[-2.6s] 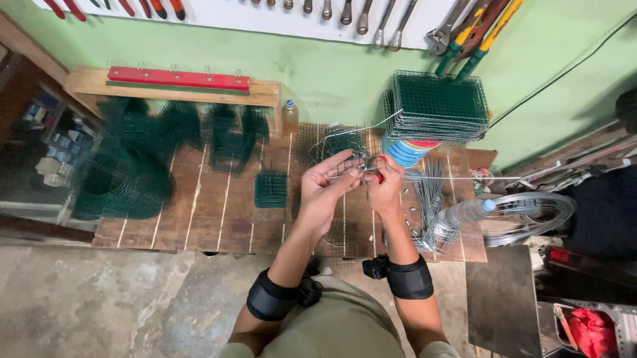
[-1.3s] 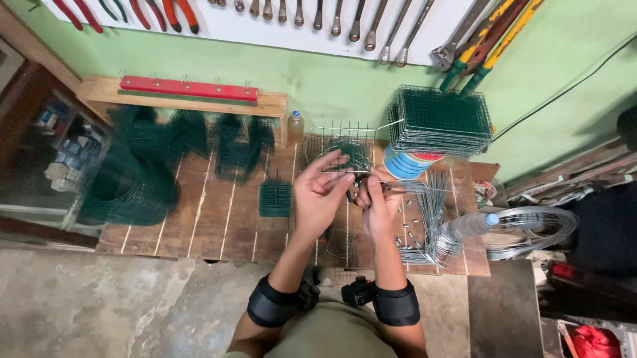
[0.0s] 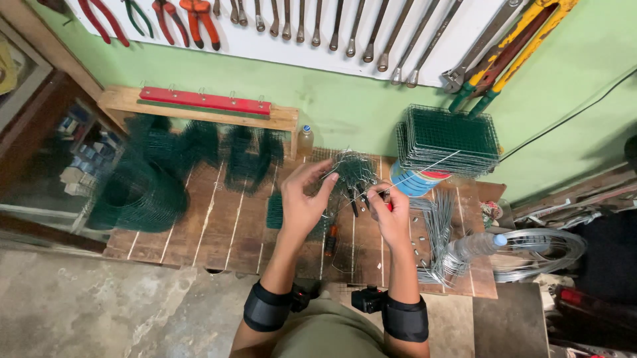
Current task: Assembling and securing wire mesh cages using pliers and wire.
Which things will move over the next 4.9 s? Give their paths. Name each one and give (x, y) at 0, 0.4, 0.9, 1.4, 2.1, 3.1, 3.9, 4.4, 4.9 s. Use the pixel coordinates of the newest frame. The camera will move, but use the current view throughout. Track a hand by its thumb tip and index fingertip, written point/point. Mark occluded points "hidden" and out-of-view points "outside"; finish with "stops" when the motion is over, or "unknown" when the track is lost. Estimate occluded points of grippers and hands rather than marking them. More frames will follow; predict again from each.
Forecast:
wire mesh panel with bent wire frame: (350, 177) (343, 186) (322, 151) (322, 155) (308, 160) (297, 169) (297, 160) (300, 175) (296, 167)
red-handled pliers: (385, 200) (386, 189) (352, 185) (348, 189) (333, 197) (330, 199) (299, 202) (301, 207) (307, 200)
left hand: (335, 175)/(328, 160) (321, 167)/(321, 158) (294, 162)/(287, 147) (305, 183)/(301, 165) (293, 189)/(286, 168) (284, 192)/(288, 172) (286, 186)/(282, 160) (280, 191)/(289, 183) (282, 192)/(278, 170)
right hand: (371, 194)/(370, 197) (371, 176)/(371, 181) (340, 175)/(336, 164) (337, 175)/(330, 182) (320, 182)/(318, 191) (315, 187)/(315, 193) (301, 191)/(295, 205) (305, 190)/(299, 213) (297, 195)/(301, 190)

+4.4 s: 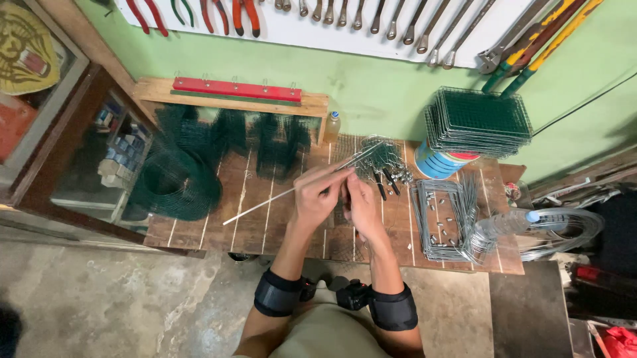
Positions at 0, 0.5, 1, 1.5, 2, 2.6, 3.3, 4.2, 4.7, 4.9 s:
wire mesh panel with bent wire frame: (353, 159) (351, 152) (353, 156) (355, 155) (349, 147) (354, 154) (354, 156) (349, 153) (372, 159) (372, 160)
red-handled pliers: (349, 191) (358, 184) (369, 174) (364, 177) (358, 187) (369, 174) (371, 175) (380, 184) (399, 184) (398, 189)
left hand: (338, 175)/(349, 167) (340, 176)/(337, 155) (345, 184)/(343, 156) (343, 181)/(337, 151) (342, 177)/(336, 151) (343, 182)/(340, 155) (345, 186)/(341, 159) (342, 184)/(339, 152) (350, 192)/(351, 169) (352, 187)/(352, 163)
right hand: (355, 175)/(347, 198) (349, 179)/(351, 174) (353, 189)/(357, 169) (351, 185)/(359, 178) (350, 179)/(355, 196) (355, 191)/(361, 166) (355, 192)/(367, 173) (366, 183)/(369, 171) (390, 173)/(387, 178) (389, 177)/(386, 183)

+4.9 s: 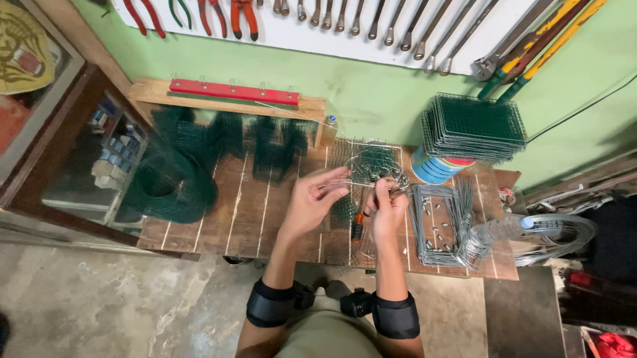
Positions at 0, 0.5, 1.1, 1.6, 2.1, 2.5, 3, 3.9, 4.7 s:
wire mesh panel with bent wire frame: (364, 164) (391, 162) (411, 158) (413, 156) stops
red-handled pliers: (390, 194) (409, 193) (431, 186) (433, 184) (439, 185) (441, 185) (440, 185) (430, 185) (426, 186)
left hand: (344, 191)/(345, 167) (365, 176)/(367, 165) (393, 184)/(395, 163) (400, 176)/(401, 158) (397, 173)/(399, 156) (406, 175)/(401, 155) (405, 174)/(399, 157) (408, 180)/(410, 159) (406, 177)/(406, 160)
right hand: (382, 181)/(379, 188) (399, 180)/(394, 191) (423, 174)/(418, 186) (424, 174)/(419, 182) (430, 172)/(424, 183) (431, 171)/(428, 180) (429, 172)/(426, 183) (427, 170)/(417, 181) (422, 174)/(414, 186)

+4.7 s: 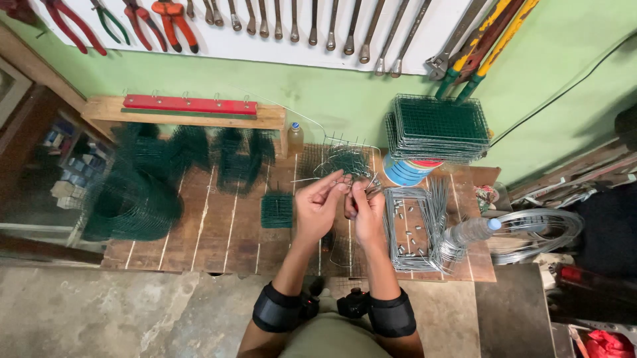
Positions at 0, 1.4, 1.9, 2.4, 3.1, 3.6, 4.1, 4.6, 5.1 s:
wire mesh panel with bent wire frame: (350, 161) (346, 165) (344, 163) (344, 164) (339, 165) stops

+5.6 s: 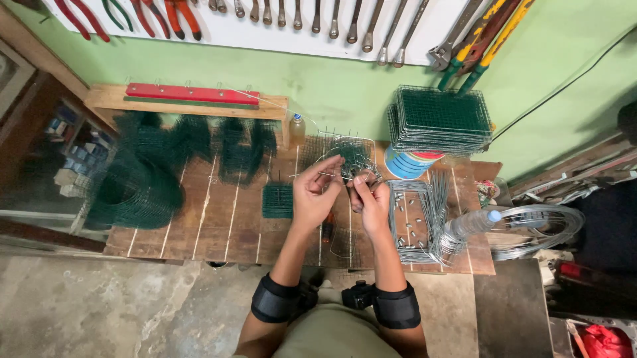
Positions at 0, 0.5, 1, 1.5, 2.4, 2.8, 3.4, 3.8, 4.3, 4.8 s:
wire mesh panel with bent wire frame: (342, 156) (340, 157) (341, 157) (342, 157) (339, 157) (340, 156) (341, 157) (338, 156) (333, 167) (341, 172)
red-handled pliers: (369, 189) (371, 190) (371, 190) (372, 190) (371, 191) (372, 189) (369, 187) (362, 182) (375, 182) (384, 182)
left hand: (338, 177)/(337, 156) (335, 181)/(335, 167) (340, 179)/(337, 165) (339, 180)/(338, 163) (337, 178)/(337, 164) (336, 179)/(336, 163) (344, 182)/(334, 153) (336, 175)/(330, 158) (319, 166)/(286, 135) (322, 166)/(322, 154)
right hand: (359, 177)/(353, 186) (356, 180)/(350, 189) (357, 178)/(353, 189) (358, 179)/(354, 188) (358, 178)/(352, 187) (358, 177)/(352, 187) (358, 176)/(354, 185) (351, 178)/(347, 188) (366, 175)/(358, 180) (374, 171)/(372, 175)

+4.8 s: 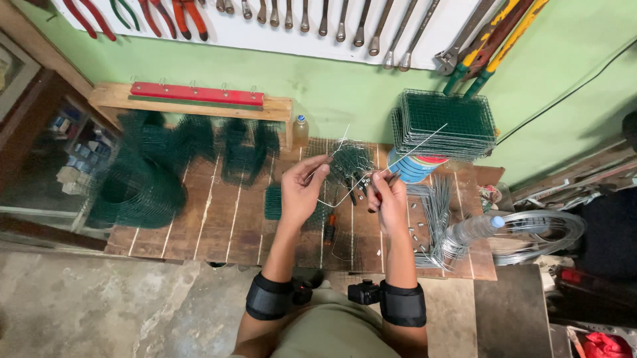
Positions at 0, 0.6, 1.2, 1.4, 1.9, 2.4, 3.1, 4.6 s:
wire mesh panel with bent wire frame: (344, 175) (345, 161) (342, 160) (339, 162) (335, 165) (334, 166) (331, 167) (348, 148)
left hand: (326, 168)/(327, 157) (315, 159)/(312, 146) (293, 152)/(316, 155) (291, 152)/(312, 158) (283, 150)/(306, 160) (288, 152)/(305, 152) (285, 154)/(301, 158) (339, 174)/(343, 149)
right hand: (378, 174)/(376, 178) (382, 170)/(378, 179) (374, 171)/(369, 178) (369, 174)/(364, 181) (365, 173)/(359, 184) (363, 174)/(356, 185) (365, 173)/(360, 182) (383, 170)/(374, 172)

